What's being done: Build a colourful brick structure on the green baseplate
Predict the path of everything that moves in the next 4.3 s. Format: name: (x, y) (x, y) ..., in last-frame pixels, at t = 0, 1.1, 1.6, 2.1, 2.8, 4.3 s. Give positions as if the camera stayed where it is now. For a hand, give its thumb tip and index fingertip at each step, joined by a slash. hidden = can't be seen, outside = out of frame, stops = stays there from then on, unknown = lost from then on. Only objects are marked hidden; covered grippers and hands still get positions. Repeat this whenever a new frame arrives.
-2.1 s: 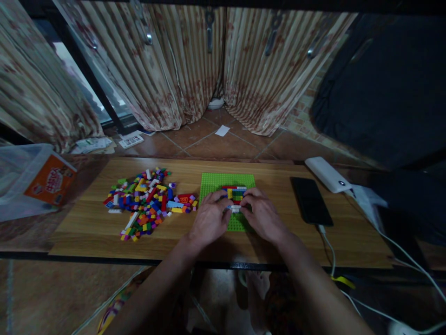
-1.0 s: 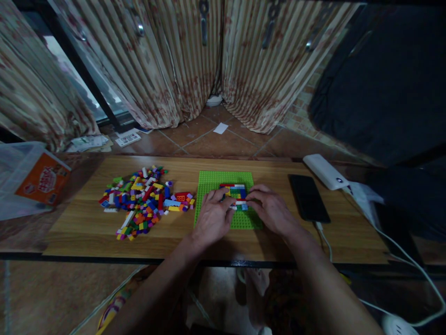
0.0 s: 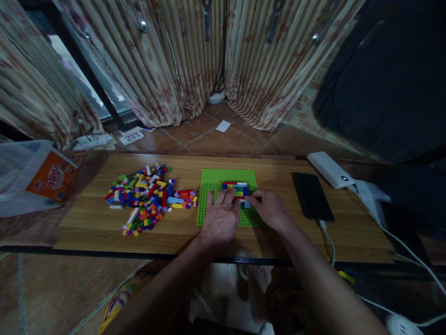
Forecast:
left hand: (239, 212)/(242, 204) (167, 171)/(169, 165) (127, 169)/(130, 160) (133, 172)/(137, 165) (180, 197)/(182, 198) (210, 191)/(210, 195)
right hand: (246, 196)/(249, 205) (243, 183)/(243, 192) (200, 203)/(204, 212) (191, 211)/(187, 209) (191, 218)/(184, 211) (212, 203)/(205, 196)

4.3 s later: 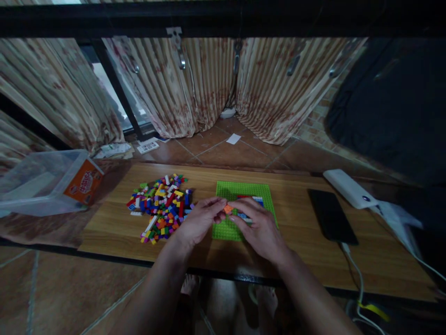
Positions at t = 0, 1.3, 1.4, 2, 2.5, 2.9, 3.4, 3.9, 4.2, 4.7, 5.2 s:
orange brick: (228, 209) (249, 215) (249, 215) (249, 215) (250, 215) (253, 214) (251, 214) (251, 217) (251, 218) (251, 213) (253, 213)
left hand: (230, 204)/(229, 207) (239, 214)/(241, 220) (239, 214)/(241, 220) (241, 218)/(249, 217) (247, 213)/(250, 217) (249, 212)/(250, 218) (240, 211)/(247, 214) (241, 216)/(248, 215) (242, 216)/(248, 216) (243, 215)/(249, 212) (248, 217)/(251, 213)
right hand: (232, 216)/(225, 208) (251, 217)/(249, 216) (252, 217)/(249, 216) (252, 216)/(251, 219) (253, 216)/(252, 219) (252, 217)/(250, 218) (252, 217)/(250, 219) (250, 216)/(248, 220) (250, 216)/(248, 219) (250, 216)/(249, 214) (261, 217)/(257, 214)

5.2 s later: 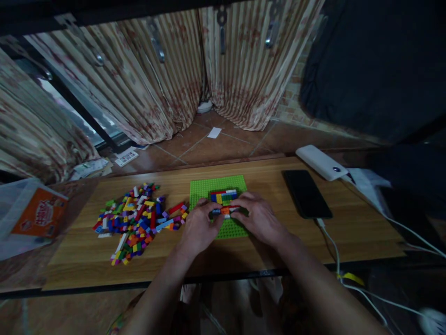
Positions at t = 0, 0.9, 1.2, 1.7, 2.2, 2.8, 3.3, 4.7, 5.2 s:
left hand: (221, 216)/(224, 210) (221, 213)/(224, 211) (221, 214)/(225, 213) (221, 213)/(225, 215) (221, 212)/(225, 212) (218, 209)/(220, 212) (218, 211)/(220, 213) (211, 206)/(221, 206) (200, 210)/(212, 208)

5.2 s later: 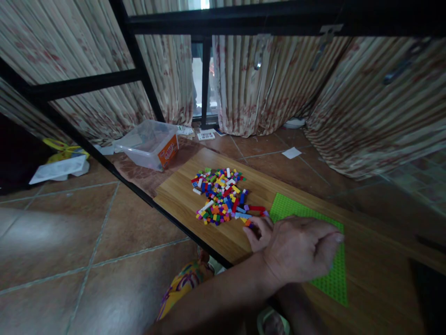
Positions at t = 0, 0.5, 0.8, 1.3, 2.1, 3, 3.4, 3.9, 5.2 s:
small orange brick: hidden hidden (283, 218) (288, 214) hidden (285, 220) (278, 218) (269, 216) hidden
left hand: (341, 239)/(343, 243) (299, 201)/(304, 203) (283, 202)/(289, 202) (292, 221)/(297, 214) (299, 214)/(284, 216) (303, 207)/(292, 223) (288, 202)/(277, 208) (275, 226)/(281, 216) (231, 180)/(232, 187)

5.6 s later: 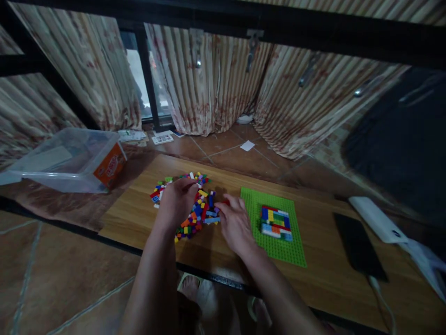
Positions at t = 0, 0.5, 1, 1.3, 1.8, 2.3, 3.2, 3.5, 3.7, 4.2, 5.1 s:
green baseplate with brick structure: (270, 223) (270, 223) (270, 223) (270, 223) (270, 223) (270, 223) (270, 223) (270, 223) (270, 223) (270, 223) (281, 225)
small purple brick: hidden (218, 212) (239, 207) (256, 213) (292, 232) (285, 233) (286, 232) (286, 232) (286, 232) (286, 231) hidden
left hand: (198, 187)/(200, 189) (195, 187)/(199, 190) (244, 202)/(240, 204) (262, 210)/(255, 210) (264, 224)/(266, 223) (266, 229)/(268, 223) (267, 230)/(269, 227) (268, 230)/(269, 227) (267, 229)/(269, 227) (270, 229)/(271, 227) (319, 298)/(321, 291)
right hand: (222, 212)/(212, 205) (219, 213)/(213, 210) (241, 211)/(239, 206) (259, 218)/(255, 211) (294, 236)/(291, 229) (286, 237)/(284, 230) (292, 231)/(289, 223) (286, 228)/(294, 217) (286, 229)/(294, 216) (297, 227)/(295, 215) (290, 223)/(295, 211)

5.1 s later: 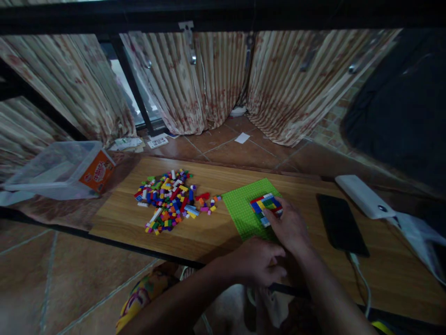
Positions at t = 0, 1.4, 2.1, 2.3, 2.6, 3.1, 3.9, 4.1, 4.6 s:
green baseplate with brick structure: (258, 211) (240, 221) stops
left hand: (285, 275)/(289, 269) (211, 205)/(212, 201) (162, 191)/(164, 185) (158, 192)/(161, 183) (157, 189)/(160, 181) (157, 189)/(163, 181) (141, 187)/(148, 180) (121, 196)/(120, 188) (137, 202)/(141, 196)
right hand: (266, 209)/(273, 197) (262, 210)/(247, 200) stops

